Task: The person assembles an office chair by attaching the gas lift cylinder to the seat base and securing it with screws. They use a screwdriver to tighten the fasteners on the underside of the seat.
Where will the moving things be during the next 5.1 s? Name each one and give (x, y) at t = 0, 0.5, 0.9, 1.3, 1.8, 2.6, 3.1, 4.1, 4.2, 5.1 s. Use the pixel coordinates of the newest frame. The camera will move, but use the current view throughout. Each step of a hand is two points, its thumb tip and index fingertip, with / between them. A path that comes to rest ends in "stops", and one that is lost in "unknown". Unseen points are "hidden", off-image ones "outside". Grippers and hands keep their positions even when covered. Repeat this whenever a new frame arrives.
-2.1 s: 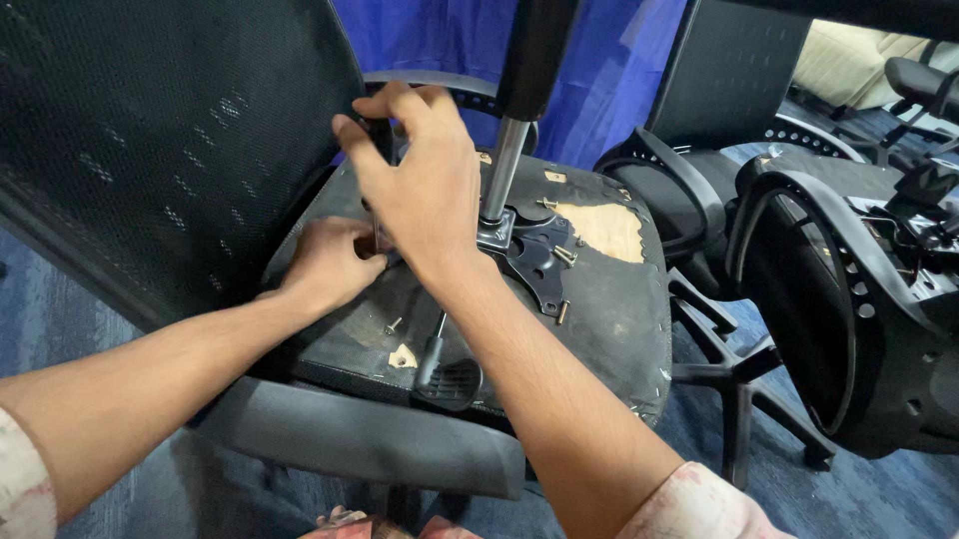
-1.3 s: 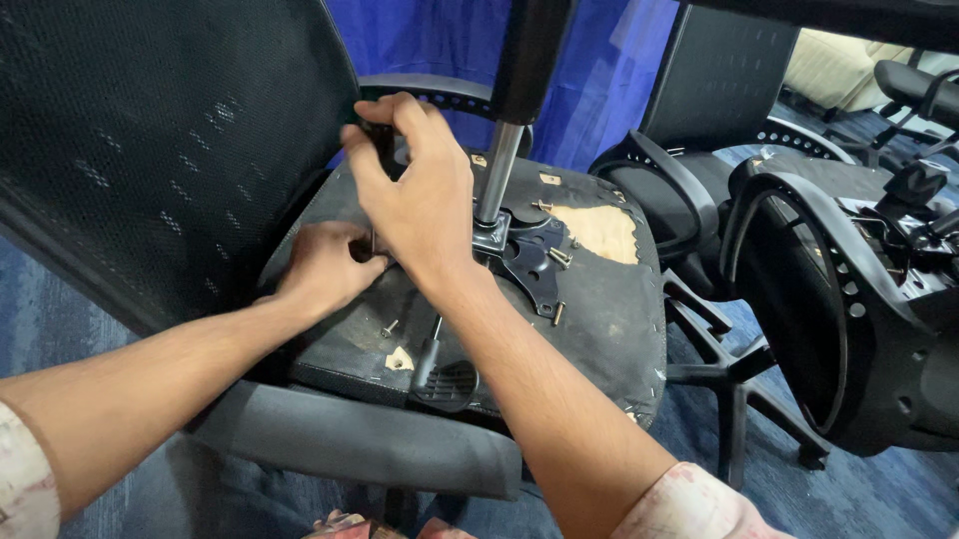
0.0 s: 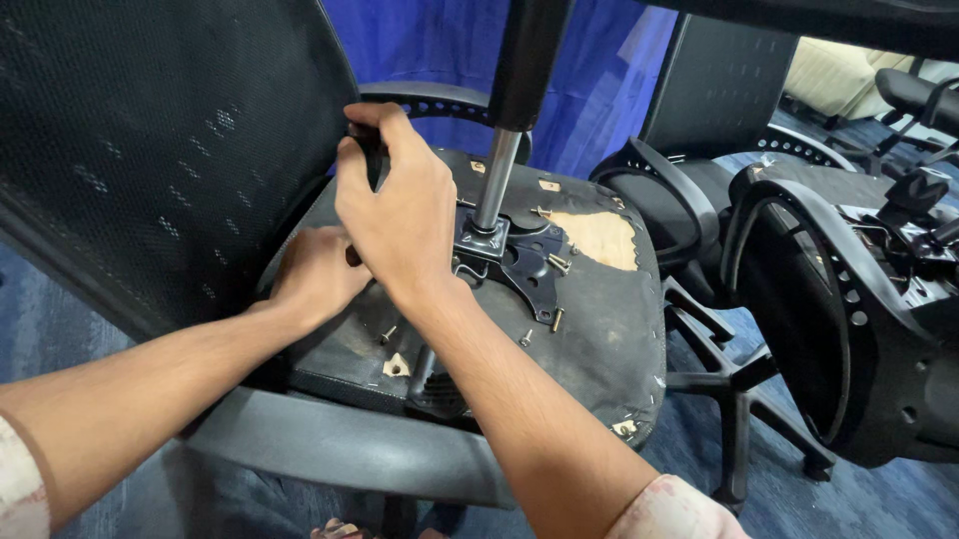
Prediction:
black-handled screwdriver: (370, 165) (372, 160) (377, 147) (365, 148) (375, 152) (372, 155) (370, 151) (359, 151) (362, 148) (376, 146)
right hand: (346, 138)/(352, 109) (346, 132)/(357, 112) (360, 121)/(360, 92) (341, 128)/(346, 93) (355, 120)/(356, 91) (351, 114)/(362, 77) (345, 110)/(351, 82) (317, 122)/(338, 105) (321, 123)/(340, 108) (354, 113)/(356, 87)

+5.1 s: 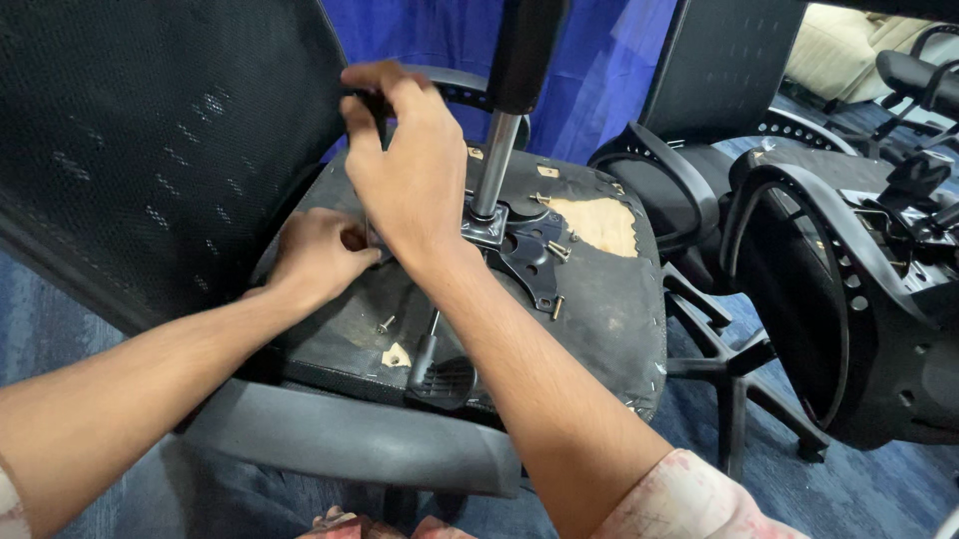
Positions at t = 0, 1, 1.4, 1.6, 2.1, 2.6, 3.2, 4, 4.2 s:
right hand: (352, 104)/(353, 77) (345, 110)/(341, 81) (340, 116)/(345, 77) (327, 118)/(345, 101) (341, 106)/(342, 74) (343, 104)/(350, 66) (347, 106)/(364, 76) (353, 109)/(366, 72) (337, 116)/(369, 91)

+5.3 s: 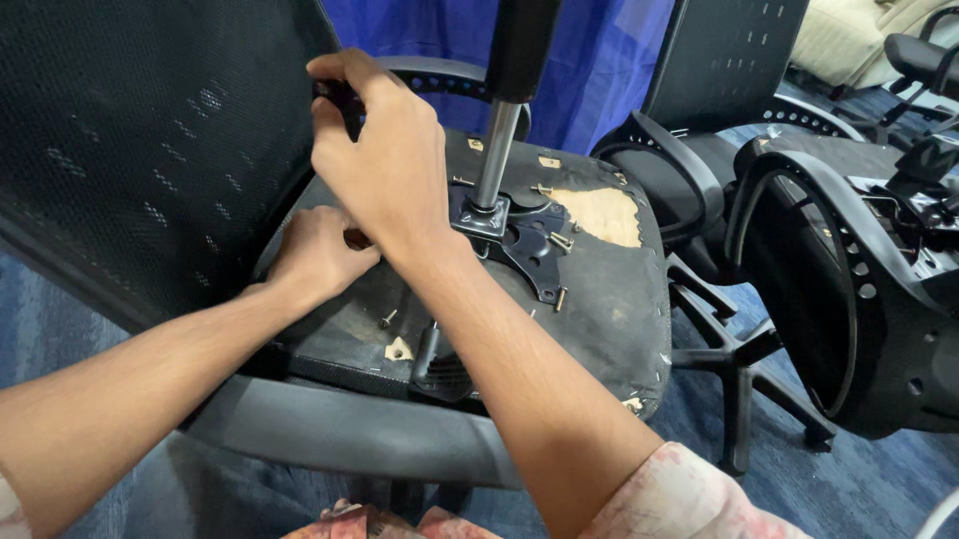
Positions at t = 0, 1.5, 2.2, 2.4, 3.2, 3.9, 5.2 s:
black-handled screwdriver: (349, 120) (527, 129) (518, 187) (513, 175) (510, 156) (515, 160) (571, 258)
metal screw: hidden hidden hidden hidden (404, 249) (418, 280) (410, 292)
metal screw: (532, 313) (532, 313) (532, 313) (532, 313) hidden hidden (514, 349)
left hand: (378, 247)/(369, 240) (385, 247)/(361, 241) (392, 245)/(359, 237) (385, 238)/(381, 228) (385, 256)/(375, 246) (398, 292)/(400, 276) (387, 284)/(404, 244)
right hand: (315, 94)/(315, 58) (524, 72)/(543, 51) (517, 121)/(525, 107) (501, 131)/(511, 119) (506, 124)/(510, 104) (497, 129)/(514, 119) (618, 161)/(638, 169)

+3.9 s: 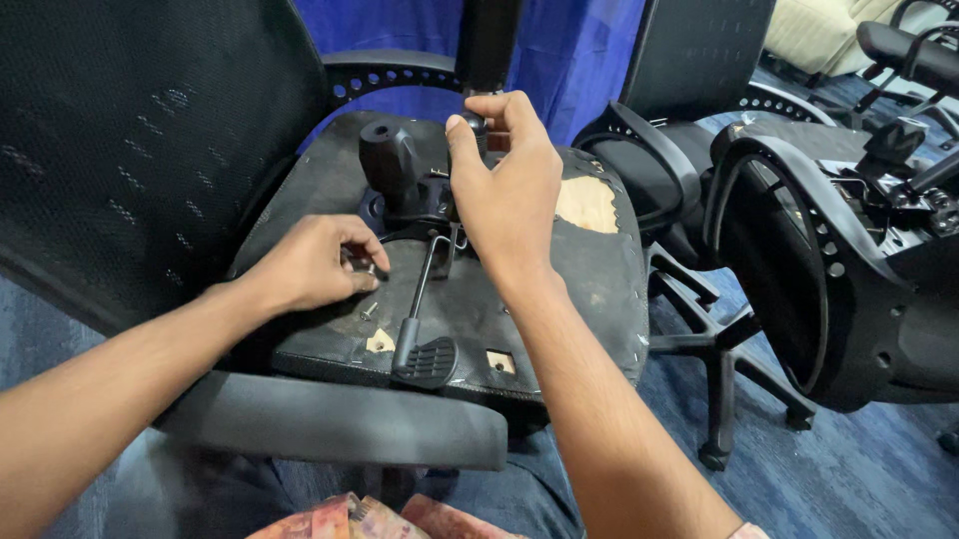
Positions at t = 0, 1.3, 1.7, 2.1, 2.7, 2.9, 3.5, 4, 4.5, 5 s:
black-handled screwdriver: (475, 150) (538, 246) (533, 237) (542, 225) (570, 223) (592, 226) (576, 245) (569, 262) (566, 270) (551, 302)
black mesh-back office chair: (210, 208) (210, 208) (210, 208) (210, 208) (210, 208) (210, 208) (230, 185) (284, 133) (345, 112) (376, 112)
metal screw: hidden (481, 337) (481, 334) (494, 323) (496, 335) stops
left hand: (374, 287)/(375, 271) (362, 280)/(379, 239) (358, 251)/(374, 240) (343, 256)/(338, 249) (333, 267)/(333, 231) (309, 275)/(297, 245) (304, 294)/(246, 331) (252, 224)/(218, 246) (187, 226)/(123, 186) (151, 184)/(128, 150)
right hand: (455, 119)/(472, 108) (578, 147)/(600, 154) (569, 139)/(591, 147) (577, 124)/(601, 131) (606, 99)/(630, 112) (611, 112)/(639, 121) (595, 145)/(618, 152) (590, 150)/(612, 155) (602, 163)/(620, 179) (575, 217)/(593, 233)

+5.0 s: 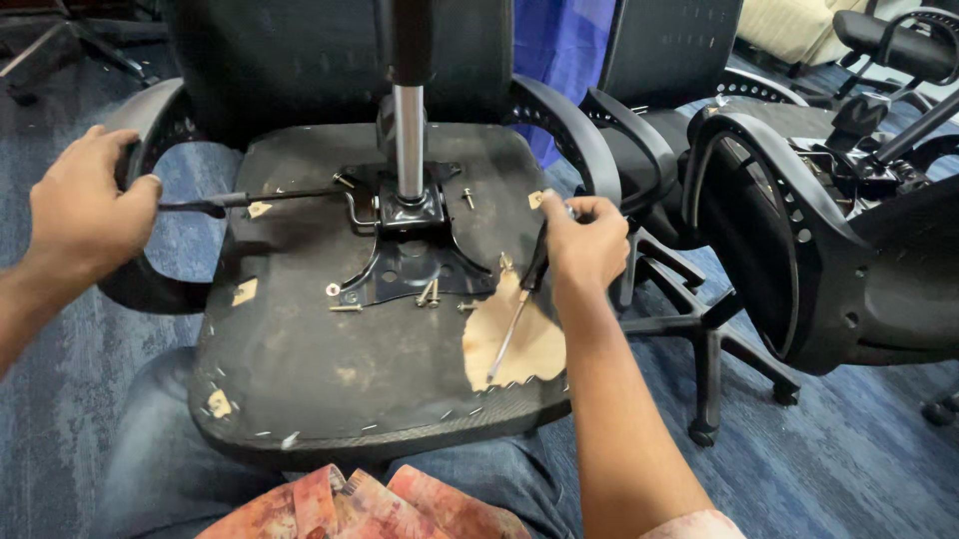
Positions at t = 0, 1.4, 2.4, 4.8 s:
gas lift cylinder with seat mechanism: (411, 186) (411, 186) (408, 189) (333, 183)
metal screw with washer: (426, 293) (400, 306) (345, 343) (345, 343)
left hand: (150, 180)/(127, 149) (389, 327)/(391, 315) (431, 111)/(412, 87) outside
right hand: (548, 198)/(567, 213) (430, 297)/(456, 287) (442, 243)/(454, 239) (278, 135)/(292, 140)

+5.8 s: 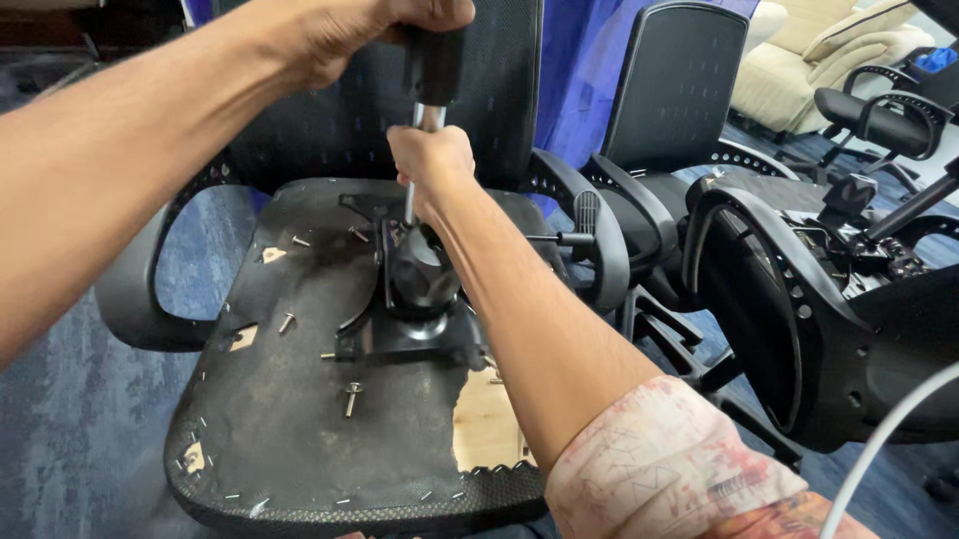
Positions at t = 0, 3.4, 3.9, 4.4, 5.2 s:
gas lift cylinder with seat mechanism: (418, 213) (410, 230) (406, 226) (420, 238) (409, 239)
right hand: (398, 135)/(402, 155) (451, 322)/(487, 323) (449, 311)/(459, 304) (508, 309)/(492, 295) (452, 319)/(458, 319)

